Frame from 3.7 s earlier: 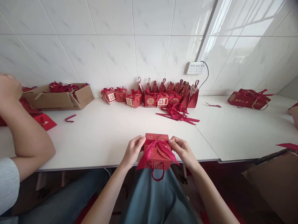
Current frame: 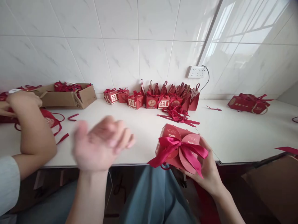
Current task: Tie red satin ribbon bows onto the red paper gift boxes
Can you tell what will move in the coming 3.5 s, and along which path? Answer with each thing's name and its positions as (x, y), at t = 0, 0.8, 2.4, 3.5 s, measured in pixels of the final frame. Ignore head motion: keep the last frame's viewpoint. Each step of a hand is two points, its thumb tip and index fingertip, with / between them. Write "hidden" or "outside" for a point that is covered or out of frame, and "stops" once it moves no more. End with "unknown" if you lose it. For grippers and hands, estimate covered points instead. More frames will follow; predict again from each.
red gift box with wide satin bow: (179, 149) (179, 149) (185, 164) (267, 157)
right hand: (180, 163)/(199, 135) (181, 169)/(199, 137) (190, 175)/(217, 145) outside/(265, 153)

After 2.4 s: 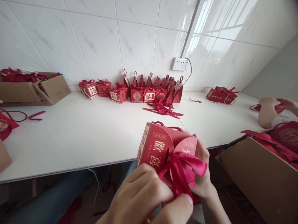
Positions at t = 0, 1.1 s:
red gift box with wide satin bow: (168, 159) (236, 142)
right hand: (173, 168)/(197, 137) (270, 155)/(235, 138)

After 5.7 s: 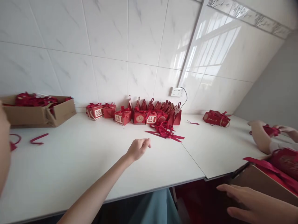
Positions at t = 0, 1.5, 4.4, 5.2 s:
bunch of loose red satin ribbons: (164, 131) (177, 127) (184, 137) (184, 137)
red gift box with white double-happiness label: (123, 117) (123, 117) (122, 116) (139, 147)
left hand: (149, 138)/(148, 148) (140, 142)/(139, 151) (126, 122)/(114, 117) (141, 164)/(129, 152)
right hand: (229, 207)/(220, 188) (181, 126)/(178, 126) unknown

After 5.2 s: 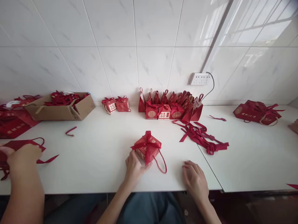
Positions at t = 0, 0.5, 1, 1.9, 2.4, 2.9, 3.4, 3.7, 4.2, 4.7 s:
red gift box with white double-happiness label: (147, 149) (161, 153) (158, 157) (161, 187) (159, 205) (155, 163) (153, 169) (153, 167) (152, 168) (143, 185)
left hand: (149, 163)/(138, 150) (153, 153)/(143, 142) (147, 164)/(143, 174) (119, 123)/(117, 135) (124, 115)/(120, 131) (149, 158)/(142, 163) (143, 171)/(139, 183) (141, 170)/(133, 181) (143, 170)/(136, 182) (145, 169)/(148, 171)
right hand: (184, 168)/(183, 168) (178, 145)/(173, 147) (173, 156)/(174, 165) (194, 117)/(190, 127) (195, 113)/(192, 133) (160, 159)/(165, 161) (169, 166)/(175, 182) (170, 164)/(178, 180) (172, 167)/(178, 178) (157, 165)/(153, 168)

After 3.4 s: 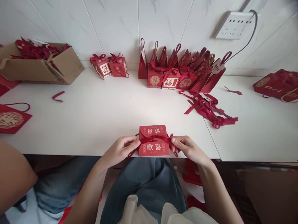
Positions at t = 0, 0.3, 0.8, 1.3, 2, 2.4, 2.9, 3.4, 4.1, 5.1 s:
red gift box with white double-happiness label: (154, 141) (154, 141) (154, 141) (152, 147) (153, 148) (153, 147) (153, 145) (154, 144) (153, 147) (150, 147)
left hand: (140, 140)/(136, 150) (138, 139)/(129, 148) (140, 140)/(133, 150) (143, 139)/(146, 141) (154, 132)/(156, 134) (151, 133)/(156, 129) (150, 137)/(154, 138) (151, 139)/(158, 137) (154, 137)/(162, 135) (154, 132)/(153, 132)
right hand: (171, 137)/(174, 151) (172, 135)/(178, 150) (174, 139)/(178, 148) (157, 136)/(153, 138) (161, 133)/(159, 136) (164, 128)/(161, 133) (180, 141)/(179, 143) (179, 134)/(179, 134) (168, 138)/(176, 140) (158, 137)/(154, 138)

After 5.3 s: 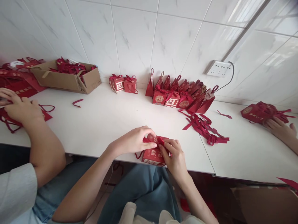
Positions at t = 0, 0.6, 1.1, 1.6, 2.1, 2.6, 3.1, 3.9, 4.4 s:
left hand: (157, 143)/(157, 140) (160, 140)/(157, 143) (150, 145)/(145, 145) (158, 137)/(153, 145) (156, 134)/(161, 141) (159, 138)/(157, 141) (155, 147)/(157, 146) stops

